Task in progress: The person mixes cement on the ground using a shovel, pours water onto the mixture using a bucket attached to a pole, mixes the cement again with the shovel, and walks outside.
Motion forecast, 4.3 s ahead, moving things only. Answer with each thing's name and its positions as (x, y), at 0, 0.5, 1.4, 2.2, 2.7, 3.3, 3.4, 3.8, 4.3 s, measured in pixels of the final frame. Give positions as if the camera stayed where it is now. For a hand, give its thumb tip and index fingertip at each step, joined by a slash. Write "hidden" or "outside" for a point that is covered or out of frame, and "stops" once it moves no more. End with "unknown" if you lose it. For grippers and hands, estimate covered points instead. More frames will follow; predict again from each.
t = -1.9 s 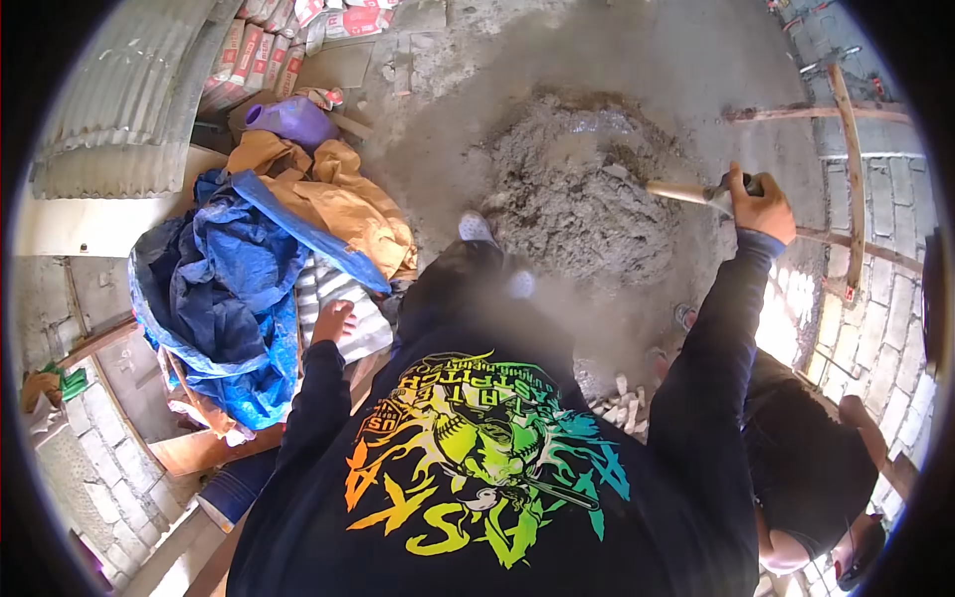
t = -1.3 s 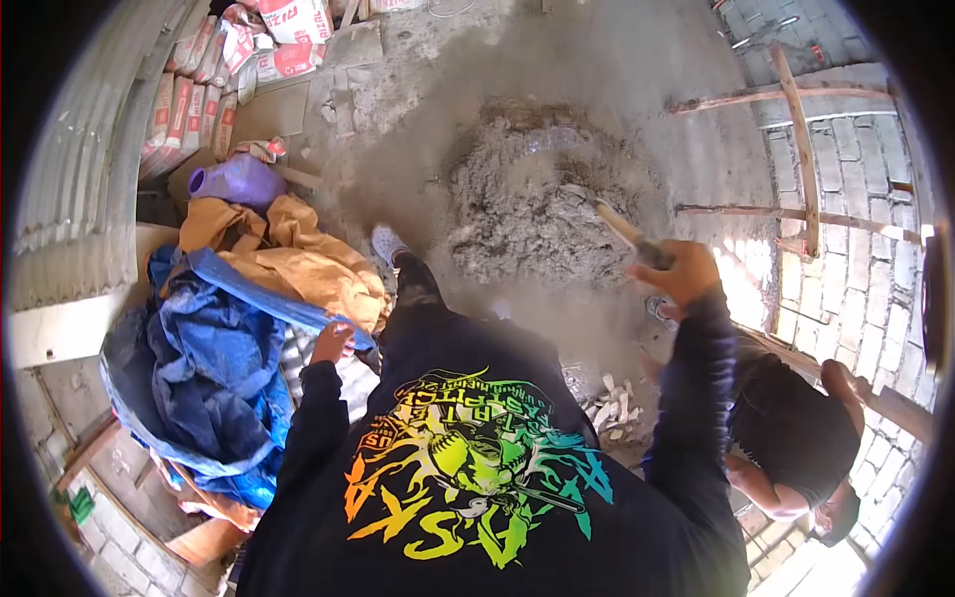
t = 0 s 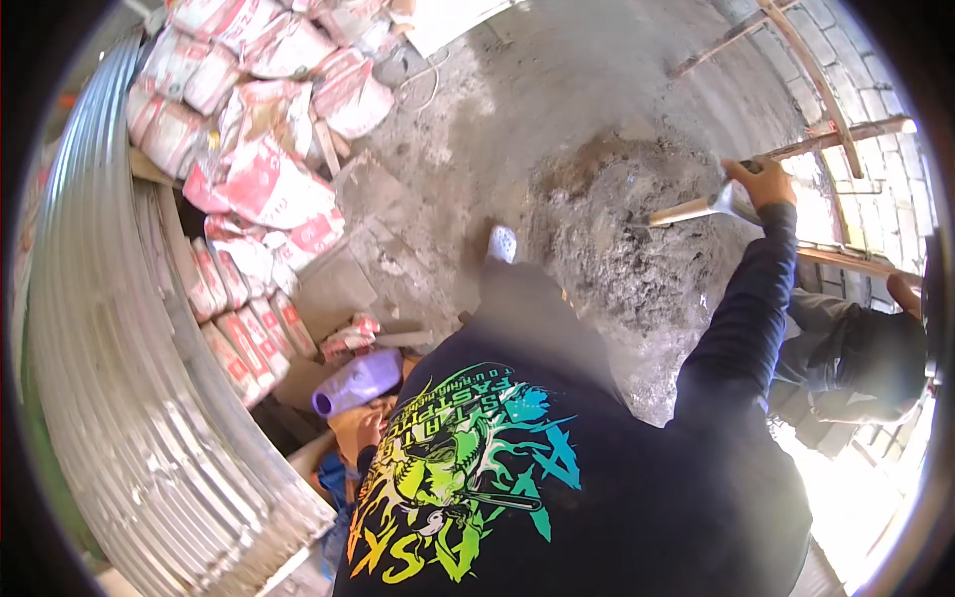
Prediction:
wooden-handled shovel with gray D-grip: (675, 213) (675, 176) (588, 158) (559, 265) (557, 522) (481, 420) (475, 422) (576, 392) (634, 399)
left hand: (378, 414)/(382, 412) (341, 201)/(344, 204) (463, 31)/(463, 35) (502, 114)/(502, 111) (609, 316)/(585, 318) (507, 418)/(503, 411) (500, 423)/(495, 418) (596, 369)/(595, 366) (655, 360)/(651, 357)
right hand: (729, 163)/(747, 171) (676, 172)/(699, 190) (521, 174)/(527, 204) (468, 249)/(471, 268) (463, 571)/(450, 559) (366, 500)/(360, 490) (366, 509)/(361, 500) (511, 477)/(506, 472) (553, 497)/(543, 492)

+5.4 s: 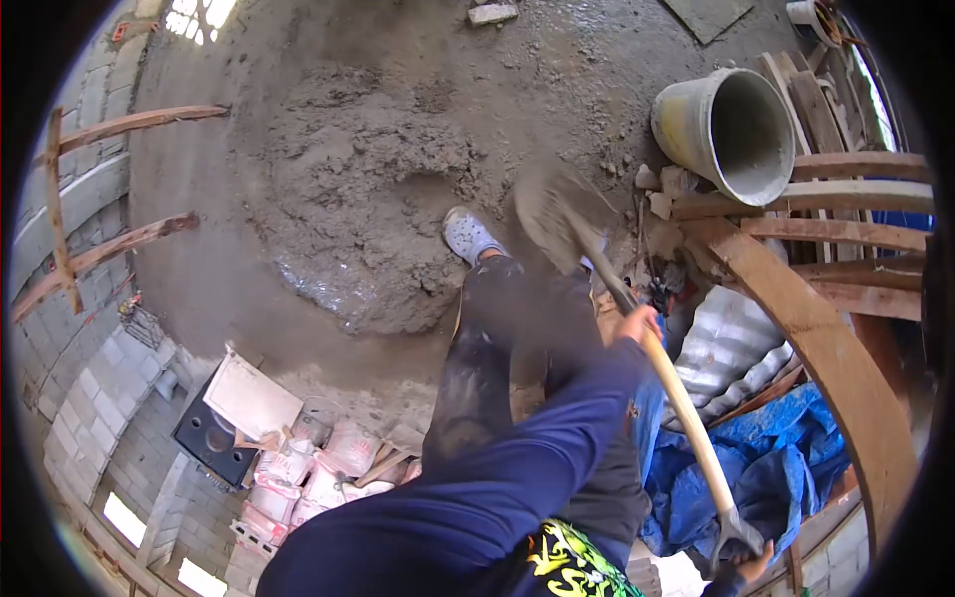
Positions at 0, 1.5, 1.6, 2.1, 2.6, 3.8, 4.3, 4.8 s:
wooden-handled shovel with gray D-grip: (658, 358) (605, 245) (529, 185) (352, 198) (454, 253) (512, 256) (607, 316) (497, 162)
left hand: (643, 301)/(647, 312) (583, 189)/(581, 193) (501, 138)/(501, 145) (344, 148)/(346, 163) (412, 189)/(416, 196) (439, 195)/(438, 206) (582, 257)/(579, 265) (449, 119)/(445, 129)
right hand: (772, 539)/(759, 536) (761, 425)/(744, 429) (758, 326)/(743, 324) (819, 521)/(843, 456) (711, 531)/(756, 517) (781, 395)/(774, 398) (760, 492)/(745, 505) (753, 263)/(752, 254)

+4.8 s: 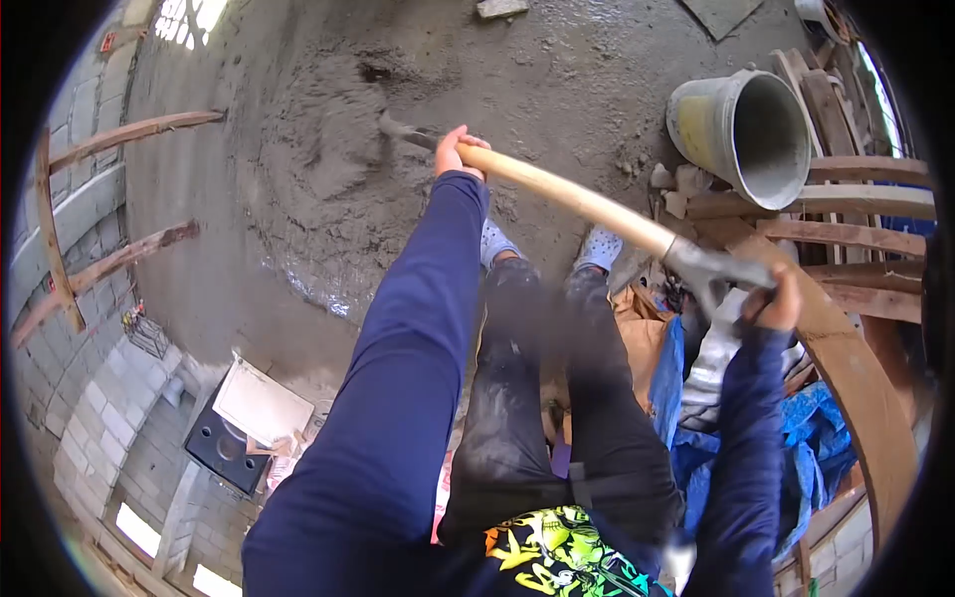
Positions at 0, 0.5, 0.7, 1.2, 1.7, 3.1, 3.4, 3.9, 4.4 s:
wooden-handled shovel with gray D-grip: (525, 173) (472, 249) (502, 256) (611, 295) (544, 253) (668, 260) (511, 189) (499, 326) (445, 375)
left hand: (468, 124)/(465, 135) (414, 180)/(418, 191) (445, 191)/(447, 201) (560, 221)/(563, 230) (503, 198)/(504, 208) (640, 189)/(638, 198) (460, 147)/(459, 156) (402, 246)/(404, 265) (310, 286)/(315, 304)
right hand: (779, 280)/(777, 270) (761, 494)/(783, 448) (830, 515)/(838, 485) (831, 495)/(808, 499) (766, 366)/(759, 370) (810, 463)/(797, 461) (748, 280)/(747, 277) (798, 407)/(787, 419) (883, 381)/(858, 396)

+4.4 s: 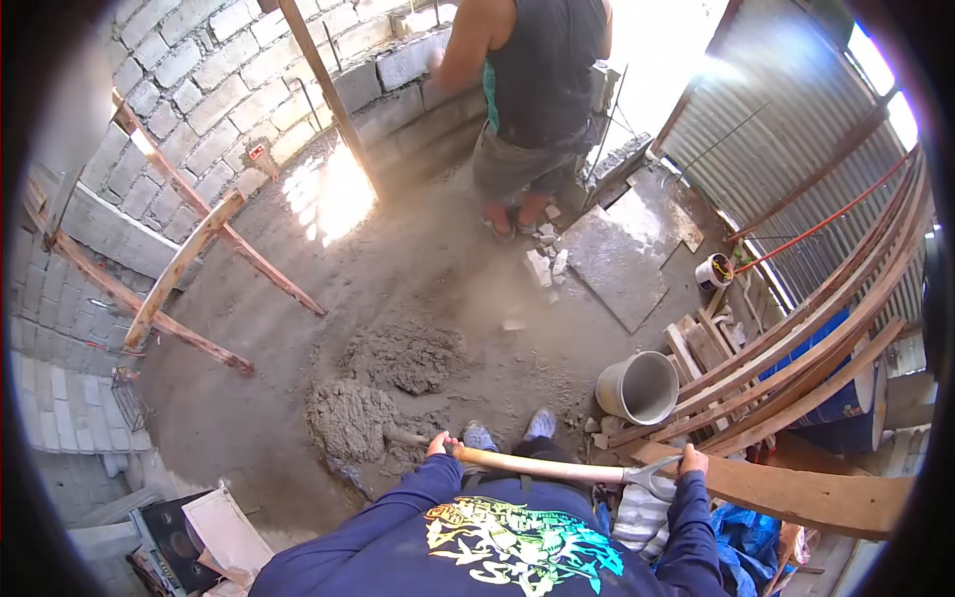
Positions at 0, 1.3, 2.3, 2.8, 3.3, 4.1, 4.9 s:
wooden-handled shovel with gray D-grip: (500, 461) (515, 317) (486, 200) (486, 209) (470, 224) (484, 338) (481, 343)
left hand: (445, 430)/(444, 437) (488, 246)/(487, 251) (465, 171)/(466, 181) (389, 373)/(388, 377) (463, 431)/(461, 432) (452, 493)/(451, 490) (556, 491)/(552, 489)
right hand: (690, 445)/(682, 459) (673, 362)/(663, 373) (503, 92)/(503, 102) (513, 190)/(526, 189) (480, 213)/(494, 204) (490, 331)/(508, 310) (497, 326)/(495, 304)

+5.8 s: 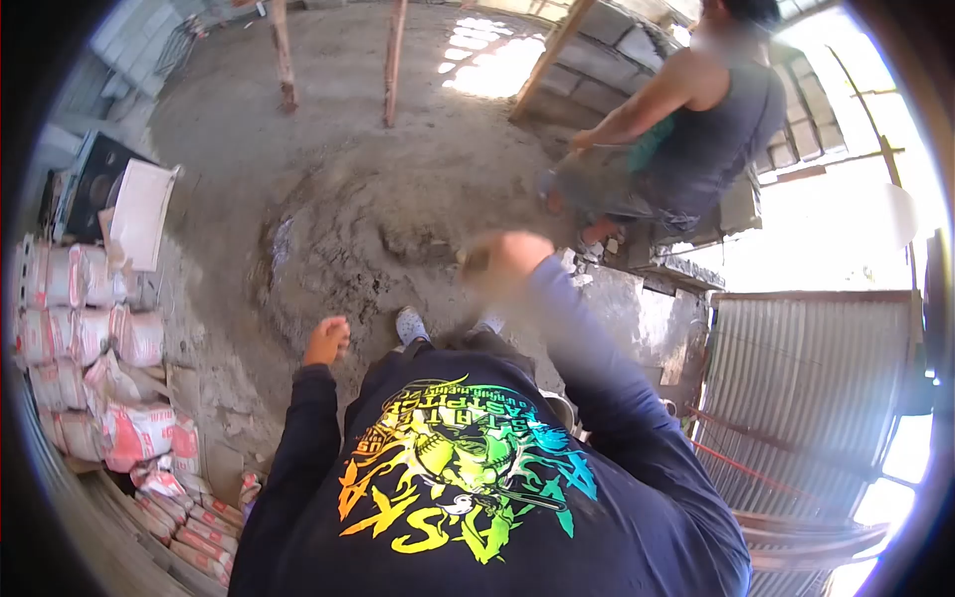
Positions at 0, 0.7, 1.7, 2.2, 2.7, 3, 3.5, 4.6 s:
wooden-handled shovel with gray D-grip: (475, 261) (333, 215) (355, 232) (362, 238) (297, 210) (371, 229) hidden hidden
left hand: (343, 329)/(342, 323) (276, 324)/(271, 313) (333, 224)/(323, 229) (296, 242)/(276, 231) (216, 120)/(205, 126) (358, 67)/(335, 61) (580, 296)/(570, 286) (814, 222)/(805, 225)
right hand: (472, 280)/(485, 263) (305, 210)/(305, 161) (343, 343)/(333, 326) (320, 232)/(321, 228) (619, 331)/(619, 339) (572, 415)/(568, 422) (751, 423)/(745, 412) (820, 408)/(818, 395)

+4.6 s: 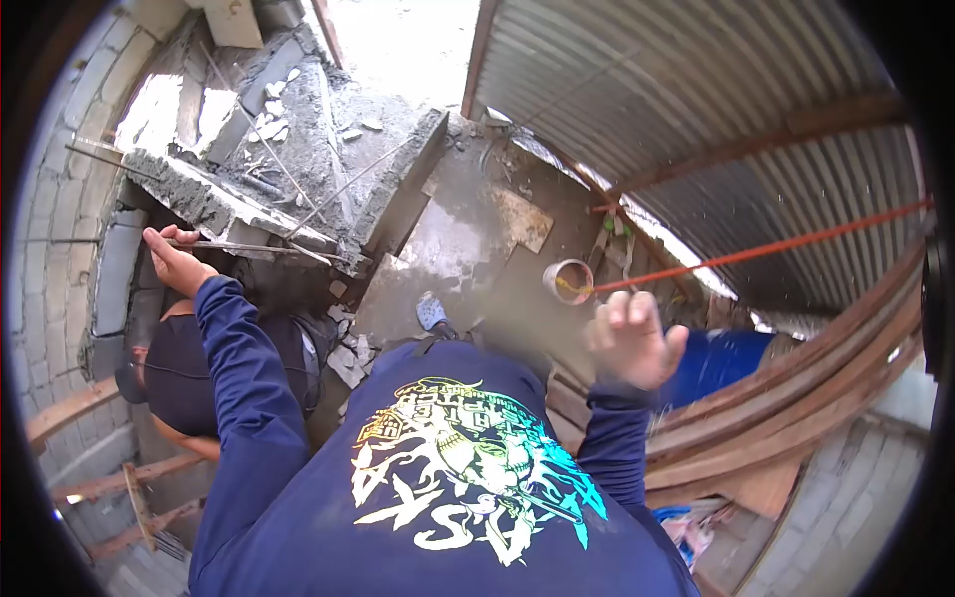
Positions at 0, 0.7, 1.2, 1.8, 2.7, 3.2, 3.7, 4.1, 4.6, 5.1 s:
left hand: (146, 233)/(172, 227) (142, 233)/(169, 226) (145, 173)/(133, 198) (314, 117)/(313, 123) (321, 12)/(315, 24) outside outside (347, 20)/(344, 22) outside outside
right hand: (685, 331)/(641, 319) outside (456, 18)/(461, 23) outside outside outside (454, 26)/(455, 29) outside outside outside

